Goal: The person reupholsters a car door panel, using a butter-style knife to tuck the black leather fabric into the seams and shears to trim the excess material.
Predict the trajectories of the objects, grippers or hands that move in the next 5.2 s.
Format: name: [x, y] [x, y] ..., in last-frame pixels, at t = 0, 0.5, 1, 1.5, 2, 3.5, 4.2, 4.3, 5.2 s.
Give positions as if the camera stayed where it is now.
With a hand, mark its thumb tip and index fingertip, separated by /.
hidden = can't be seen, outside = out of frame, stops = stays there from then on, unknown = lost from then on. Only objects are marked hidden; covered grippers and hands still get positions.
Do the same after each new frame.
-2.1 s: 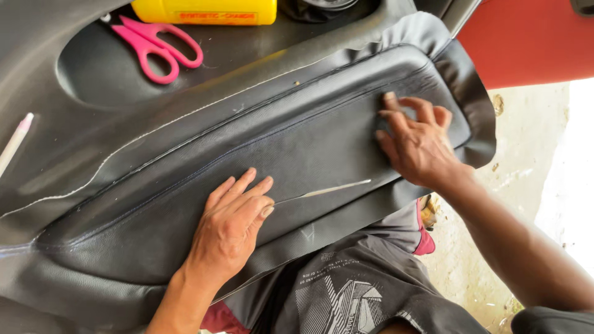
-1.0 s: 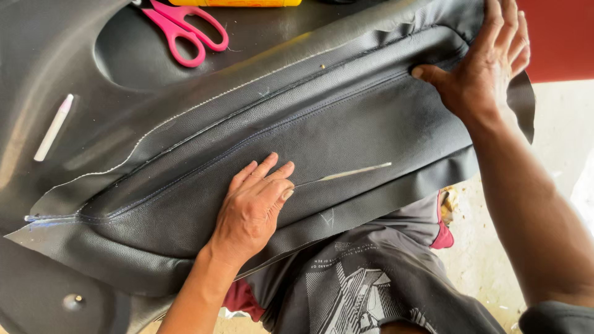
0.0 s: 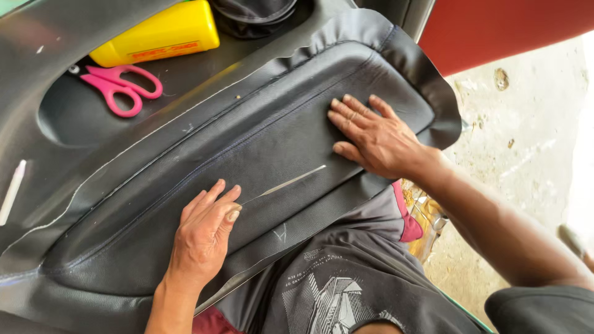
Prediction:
silver butter knife: [263, 195] [264, 189] [265, 191] [222, 269] outside [226, 318] [242, 314] [245, 314] [243, 296]
black leather cover: [255, 172] [258, 168] [254, 162] [213, 185] [193, 191] [224, 160] [235, 161] [233, 167] [226, 158]
left hand: [233, 210]/[236, 206] [238, 209]/[238, 204] [230, 206]/[234, 201] [186, 297]/[185, 289] outside outside outside/[217, 333] outside [207, 331]/[204, 317]
right hand: [338, 147]/[334, 112] [364, 99]/[405, 62] [378, 69]/[398, 57] [275, 190]/[251, 143] [146, 296]/[97, 262] [317, 136]/[319, 93] [329, 140]/[330, 101] [318, 164]/[316, 121] [332, 90]/[350, 43]

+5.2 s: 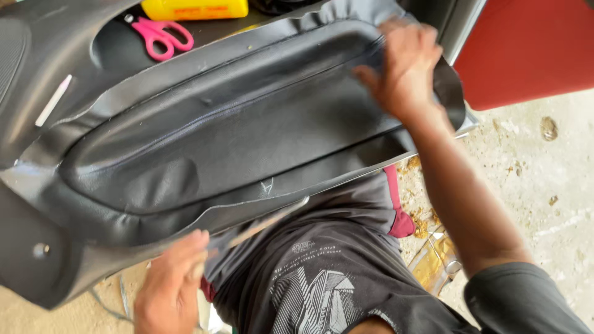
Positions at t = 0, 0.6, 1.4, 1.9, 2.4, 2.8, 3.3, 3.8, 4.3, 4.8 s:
silver butter knife: [239, 239] [281, 120] [284, 132] [283, 133] [286, 126] stops
black leather cover: [251, 125] [266, 112] [268, 111] [265, 113] [268, 109] [268, 108] [269, 105] [271, 110] stops
left hand: [200, 260]/[201, 247] [256, 121]/[257, 116] [256, 126]/[259, 122] [256, 127]/[257, 123] [258, 124]/[259, 122] stops
right hand: [358, 75]/[380, 30] [364, 62]/outside [370, 66]/[392, 1] [366, 70]/outside [364, 72]/outside [355, 74]/outside [422, 21]/[431, 3] [376, 64]/outside [397, 56]/[402, 18] [396, 63]/[403, 31]

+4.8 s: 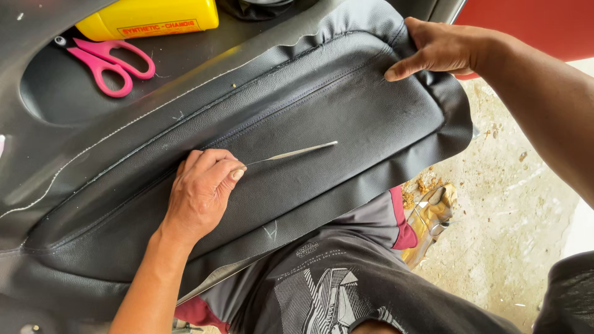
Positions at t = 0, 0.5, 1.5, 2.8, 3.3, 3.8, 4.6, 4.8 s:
silver butter knife: [271, 159] [273, 156] [267, 153] [280, 125] stops
black leather cover: [251, 153] [252, 151] [248, 153] [269, 150] [267, 150] [270, 150] [257, 150] [255, 150]
left hand: [242, 173]/[242, 166] [241, 171]/[242, 166] [237, 180]/[248, 156] unknown
right hand: [387, 79]/[392, 33] [385, 73]/[392, 35] [407, 110]/[404, 41] [395, 89]/[403, 41] [380, 83]/[406, 42] [421, 110]/[413, 53] [378, 93]/[434, 52] [382, 77]/[429, 48]

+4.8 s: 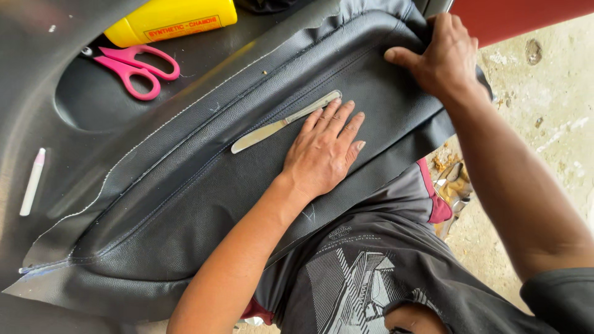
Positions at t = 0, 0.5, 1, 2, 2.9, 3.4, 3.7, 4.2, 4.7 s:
silver butter knife: [285, 122] [285, 122] [285, 122] [285, 122] [285, 122] [285, 122] [285, 122] [285, 122] [273, 125]
black leather cover: [269, 146] [266, 153] [257, 156] [257, 142] [262, 152] stops
left hand: [362, 145]/[359, 113] [360, 143]/[358, 112] [357, 146]/[356, 116] [405, 89]/[420, 50] [361, 144]/[361, 120] [263, 213]/[236, 180] [258, 206]/[229, 172] [262, 206]/[233, 174] [251, 201]/[220, 174]
right hand: [390, 58]/[436, 23] [405, 49]/[419, 15] [403, 50]/[431, 42] [424, 40]/[416, 34] [492, 29]/[498, 53] [346, 147]/[353, 99] [357, 109]/[375, 66] [327, 119]/[335, 73] [302, 132]/[289, 107]

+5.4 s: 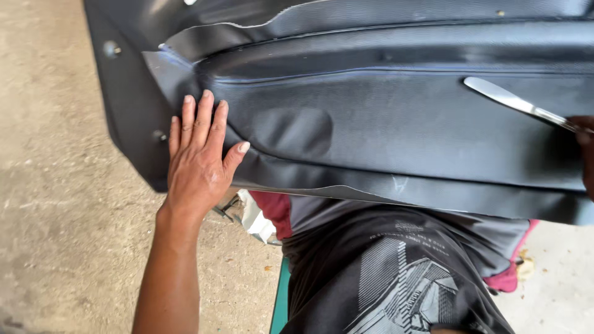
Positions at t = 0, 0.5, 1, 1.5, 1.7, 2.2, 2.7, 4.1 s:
silver butter knife: [536, 111] [492, 140] [506, 117] [446, 113] [452, 111] stops
white marking pencil with pink tip: [190, 2] [190, 2] [190, 2] [190, 2] [190, 2] [190, 2] outside outside
left hand: [244, 143]/[220, 102] [240, 138]/[219, 104] [312, 188]/[311, 157] [333, 223]/[331, 208] [284, 179]/[279, 159] [281, 135]/[279, 121] outside [544, 239]/[572, 214]
right hand: [561, 131]/[558, 126] [487, 149]/[489, 137] [528, 128]/[527, 123] [452, 120]/[459, 118] [450, 124]/[461, 122] [442, 142]/[457, 141] [488, 157]/[497, 151] outside

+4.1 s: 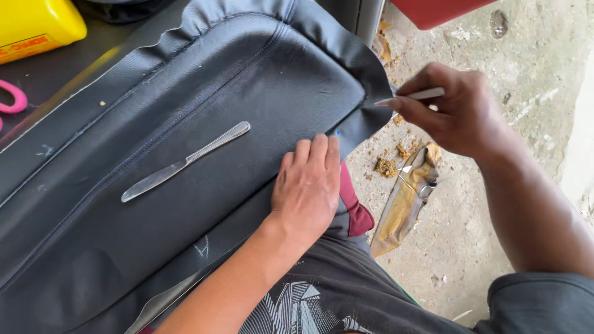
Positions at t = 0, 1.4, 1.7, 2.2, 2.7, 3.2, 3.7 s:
white marking pencil with pink tip: [413, 96] [327, 103] [350, 80] [377, 86] [252, 177] [231, 198] [324, 117]
left hand: [334, 172]/[333, 137] [236, 215]/[218, 196] [232, 224]/[217, 204] [223, 257]/[214, 241] [210, 241]/[195, 222] [200, 243]/[183, 222] [187, 256]/[173, 232]
right hand: [394, 107]/[405, 100] [319, 111]/[327, 106] [340, 99]/[346, 90] [353, 114]/[361, 106] [264, 194]/[255, 181] [239, 201]/[228, 192] [316, 129]/[310, 118]

